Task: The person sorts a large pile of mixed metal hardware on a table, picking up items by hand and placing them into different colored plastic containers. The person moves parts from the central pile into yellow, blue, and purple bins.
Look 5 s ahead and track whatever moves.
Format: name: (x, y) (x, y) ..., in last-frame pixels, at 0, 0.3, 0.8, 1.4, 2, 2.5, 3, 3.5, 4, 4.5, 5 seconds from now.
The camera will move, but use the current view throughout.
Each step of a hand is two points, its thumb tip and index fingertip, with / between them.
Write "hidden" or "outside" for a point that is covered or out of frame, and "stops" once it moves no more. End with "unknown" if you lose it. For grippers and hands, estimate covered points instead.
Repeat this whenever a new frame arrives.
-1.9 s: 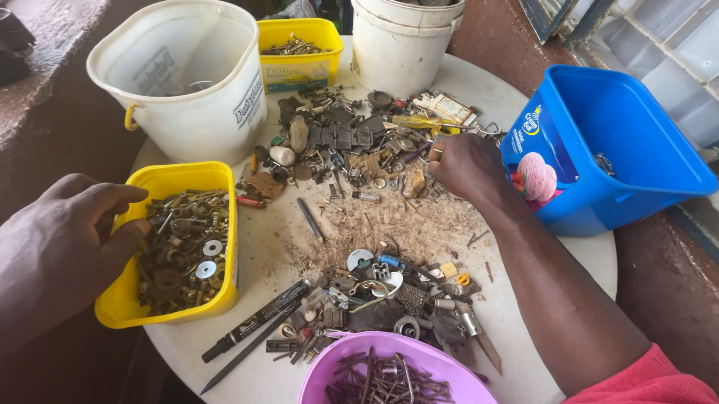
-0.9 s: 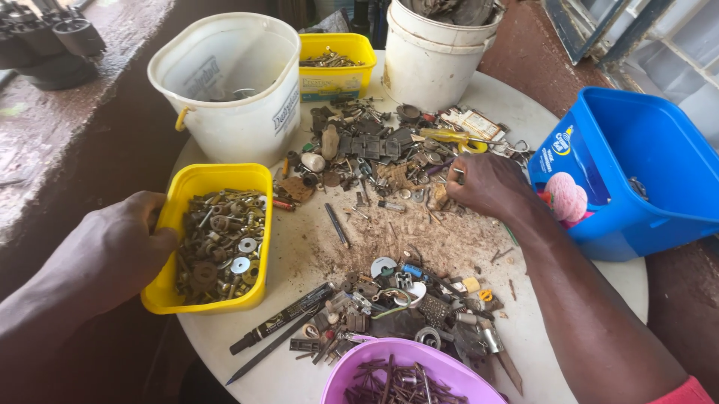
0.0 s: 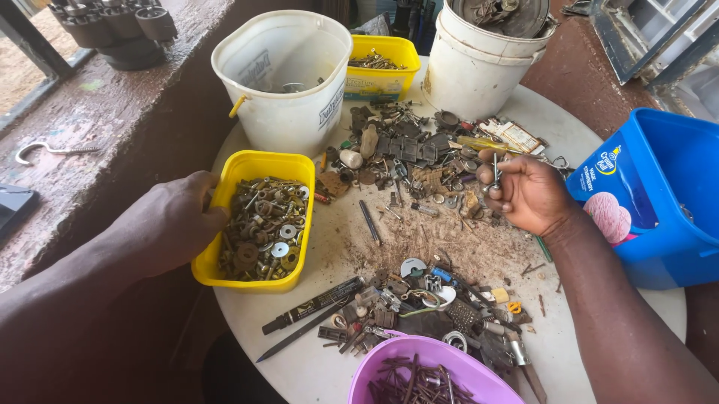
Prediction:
handful of silver bolts and screws: (495, 176) (494, 178) (502, 184) (484, 166) (477, 162) (388, 153) (293, 165) hidden hidden hidden hidden
left hand: (218, 212)/(212, 213) (218, 211)/(212, 212) (218, 210)/(218, 204) (216, 213)/(215, 204) (218, 211)/(212, 207) (226, 208)/(221, 190) (231, 205)/(227, 189) (218, 210)/(212, 209) (217, 212)/(215, 201) (219, 213)/(216, 203) (220, 212)/(219, 190)
right hand: (502, 167)/(486, 159) (496, 165)/(477, 157) (480, 147)/(471, 153) (469, 141)/(447, 149) (473, 135)/(450, 140) (373, 129)/(354, 117) (271, 141)/(248, 128) (460, 144)/(452, 144) (456, 164)/(450, 169) (448, 177)/(441, 176) (442, 190)/(445, 193)

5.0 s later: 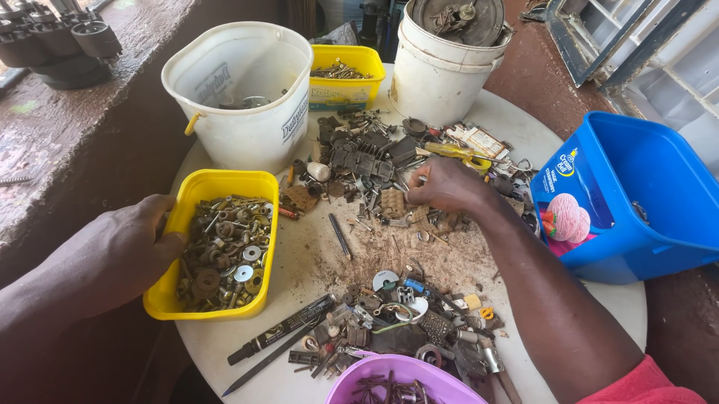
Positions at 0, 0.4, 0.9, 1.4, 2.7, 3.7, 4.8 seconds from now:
handful of long thin screws: hidden (443, 169) (447, 175) (436, 177) (448, 152) (426, 154) (530, 76)
right hand: (411, 201)/(415, 203) (430, 160)/(429, 175) (441, 149)/(427, 171) (420, 193)/(418, 192) (432, 157)/(428, 159) (428, 160)/(429, 161) (521, 88)/(506, 77)

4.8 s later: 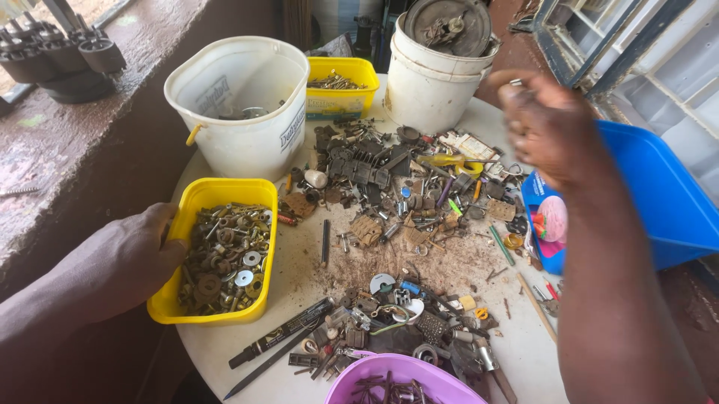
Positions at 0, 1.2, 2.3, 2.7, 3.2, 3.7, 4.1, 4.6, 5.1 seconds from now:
small beige square piece: hidden (430, 151) (415, 212) stops
right hand: (507, 96)/(493, 85) (436, 151)/(432, 157) (455, 176)/(461, 180) (437, 178)/(421, 179) (429, 186)/(418, 186) (424, 184)/(434, 197) (447, 186)/(420, 189) (440, 199)/(429, 195) (446, 198)/(433, 196)

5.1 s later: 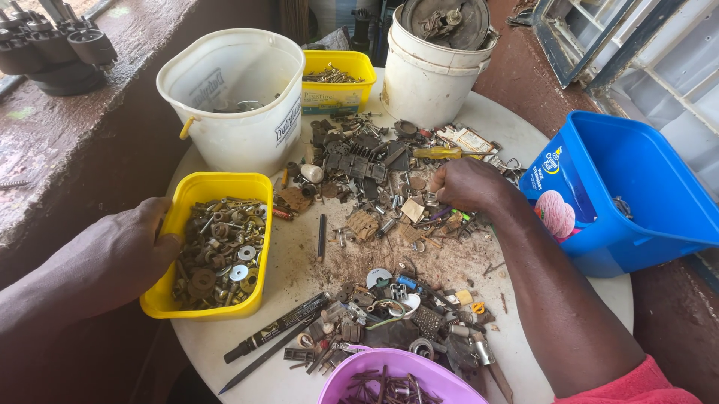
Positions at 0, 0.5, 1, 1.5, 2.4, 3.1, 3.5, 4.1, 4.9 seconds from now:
handful of long thin screws: hidden hidden hidden (456, 158) (459, 176) (453, 169) (437, 176) (402, 190) hidden
left hand: (169, 239)/(170, 211) (166, 240)/(169, 220) (169, 241)/(170, 218) (167, 240)/(169, 219) (169, 242)/(170, 221) (171, 239)/(171, 216) (171, 239)/(171, 217) (174, 241)/(167, 230) (171, 235)/(171, 224)
right hand: (446, 197)/(433, 194) (426, 166)/(418, 169) (414, 172)/(413, 174) (460, 154)/(439, 140) (456, 140)/(437, 164) (442, 182)/(443, 187) (413, 173)/(411, 174) (394, 142)/(373, 171) (581, 53)/(590, 65)

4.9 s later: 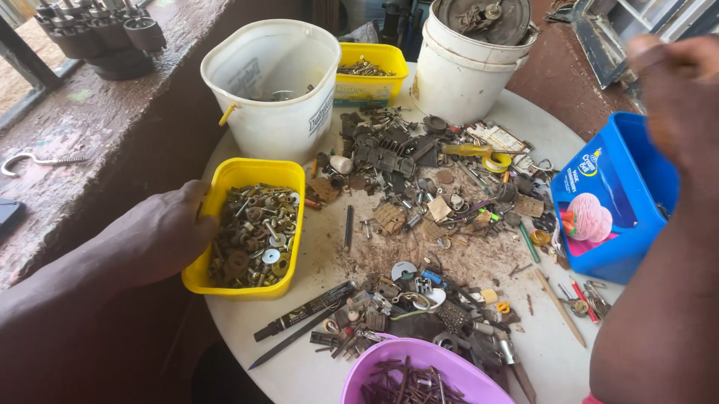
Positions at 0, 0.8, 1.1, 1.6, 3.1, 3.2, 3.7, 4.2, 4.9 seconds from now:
handful of small bolts and nuts: hidden hidden hidden hidden (453, 208) (448, 208) (460, 195) (457, 210) (476, 209)
right hand: (628, 53)/(636, 65) (408, 207)/(408, 207) (410, 211)/(399, 209) (413, 210)/(407, 214) (447, 220)/(441, 223) (441, 219)/(436, 222) (475, 184)/(450, 175) (441, 221)/(440, 222) (450, 200)/(448, 201)

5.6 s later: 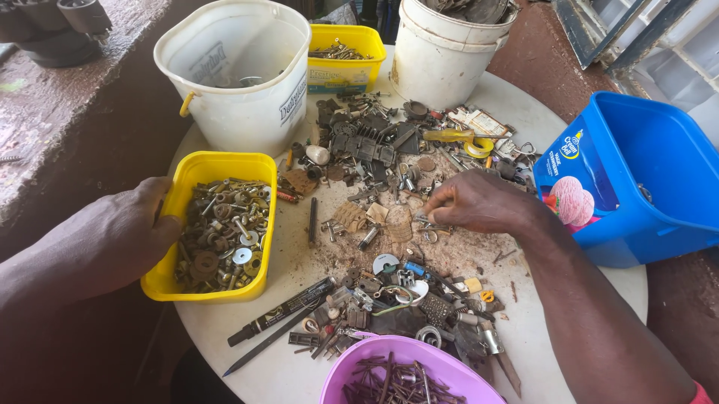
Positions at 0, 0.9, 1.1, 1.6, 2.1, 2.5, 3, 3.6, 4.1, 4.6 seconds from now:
handful of small bolts and nuts: hidden (464, 189) (475, 192) (441, 202) (425, 188) (401, 174) (436, 162) (458, 166) hidden hidden
right hand: (436, 219)/(427, 217) (457, 160)/(453, 174) (451, 160)/(442, 174) (435, 214)/(431, 219) (400, 163)/(390, 173) (391, 177)/(393, 179) (439, 152)/(432, 152) (446, 144)/(433, 154) (652, 119)/(645, 126) (406, 199)/(397, 192)

